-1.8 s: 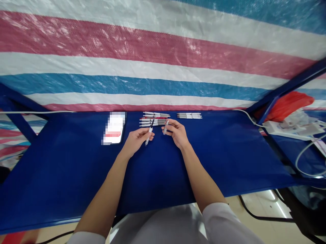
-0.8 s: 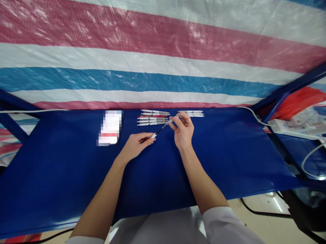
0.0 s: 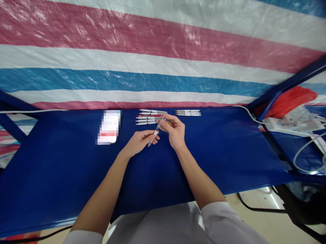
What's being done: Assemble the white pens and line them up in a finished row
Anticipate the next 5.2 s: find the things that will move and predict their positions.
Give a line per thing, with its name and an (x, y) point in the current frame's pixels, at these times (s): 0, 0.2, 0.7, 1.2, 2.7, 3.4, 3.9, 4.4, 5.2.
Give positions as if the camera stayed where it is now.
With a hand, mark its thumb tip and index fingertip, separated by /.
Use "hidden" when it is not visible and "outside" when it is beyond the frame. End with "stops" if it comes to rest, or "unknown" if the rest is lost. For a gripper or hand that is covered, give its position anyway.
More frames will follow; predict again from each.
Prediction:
white pen: (155, 133) (157, 131) (158, 131) (159, 133) (160, 136) stops
left hand: (158, 135)/(160, 135) (161, 133)/(162, 134) (161, 134)/(161, 136) (162, 137)/(161, 137) (162, 140)/(163, 140) (163, 141)/(164, 141) (162, 138)/(162, 139) (164, 139)/(165, 142) (163, 138)/(164, 140)
right hand: (161, 122)/(164, 117) (162, 120)/(165, 115) (164, 121)/(167, 117) (164, 124)/(168, 120) (167, 124)/(167, 121) (168, 124)/(167, 121) (167, 122)/(171, 124) (169, 124)/(168, 122) (169, 125)/(168, 121)

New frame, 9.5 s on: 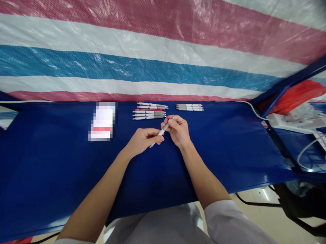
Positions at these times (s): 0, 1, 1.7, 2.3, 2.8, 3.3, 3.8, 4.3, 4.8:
white pen: (161, 133) (162, 131) (162, 128) (162, 126) (148, 110) (146, 118) (155, 118) (178, 118) (180, 117)
left hand: (164, 138)/(164, 137) (163, 134)/(164, 135) (162, 133)/(163, 132) (163, 130)/(164, 126) (156, 112)/(151, 111) (154, 116)/(148, 116) (140, 113)/(151, 114) (157, 140)/(160, 135) (160, 144)/(166, 134)
right hand: (168, 120)/(168, 119) (170, 116)/(169, 117) (169, 117)/(169, 116) (171, 115)/(171, 115) (175, 112)/(171, 112) (164, 122)/(165, 117) (170, 114)/(168, 112) (194, 108)/(189, 108) (199, 112)/(194, 114)

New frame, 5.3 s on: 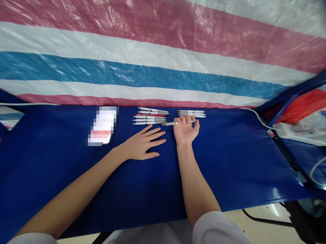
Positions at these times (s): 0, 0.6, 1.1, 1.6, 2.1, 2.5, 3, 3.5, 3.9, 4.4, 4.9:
white pen: (179, 123) (181, 123) (182, 123) (182, 123) (181, 123) (181, 123) (181, 124) (181, 126) (178, 132) (168, 132) (173, 136)
left hand: (158, 154)/(166, 142) (158, 154)/(166, 142) (158, 154)/(167, 142) (158, 154)/(166, 142) (158, 154)/(167, 141) (158, 154)/(167, 141) (158, 153)/(166, 141) (156, 132)/(160, 127) (167, 133)/(167, 131) (160, 134)/(159, 133) (161, 140)/(163, 131)
right hand: (197, 118)/(194, 122) (200, 120)/(197, 123) (201, 120)/(198, 124) (201, 121)/(198, 124) (200, 121)/(198, 124) (200, 120)/(197, 124) (205, 120)/(197, 124) (207, 122)/(197, 127) (204, 123)/(194, 133) (171, 138)/(163, 132) (177, 138)/(169, 136)

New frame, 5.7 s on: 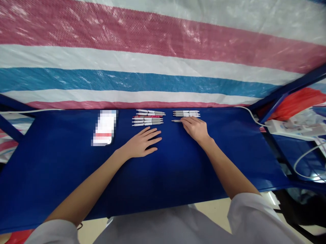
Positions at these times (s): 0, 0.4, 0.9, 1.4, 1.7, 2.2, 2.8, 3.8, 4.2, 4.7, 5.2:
white pen: (148, 124) (148, 124) (148, 124) (148, 124) (148, 124) (148, 124) (149, 125) (155, 142) (160, 135) stops
left hand: (156, 148)/(163, 140) (156, 148)/(163, 140) (157, 148)/(163, 139) (152, 148)/(155, 139) (149, 149)/(151, 137) (148, 138)/(151, 130) (152, 128)/(155, 125) (159, 138)/(160, 136) (164, 135)/(165, 132) (163, 136)/(165, 135) (163, 136)/(165, 137)
right hand: (184, 122)/(180, 121) (187, 119)/(182, 118) (185, 119)/(180, 118) (171, 134)/(167, 128) (159, 146)/(158, 136) (159, 147)/(158, 136) unknown

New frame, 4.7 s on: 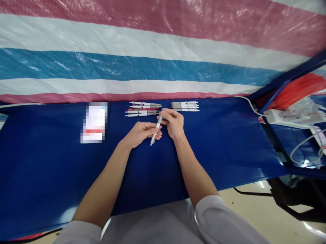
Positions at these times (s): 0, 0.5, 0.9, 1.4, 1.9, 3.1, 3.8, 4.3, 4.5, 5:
left hand: (160, 130)/(162, 129) (160, 130)/(162, 131) (164, 129)/(164, 125) (162, 130)/(165, 130) (163, 130)/(164, 126) (162, 130)/(161, 122) (161, 129)/(161, 126) (159, 129)/(161, 127) (159, 129)/(159, 125) (159, 128)/(161, 133)

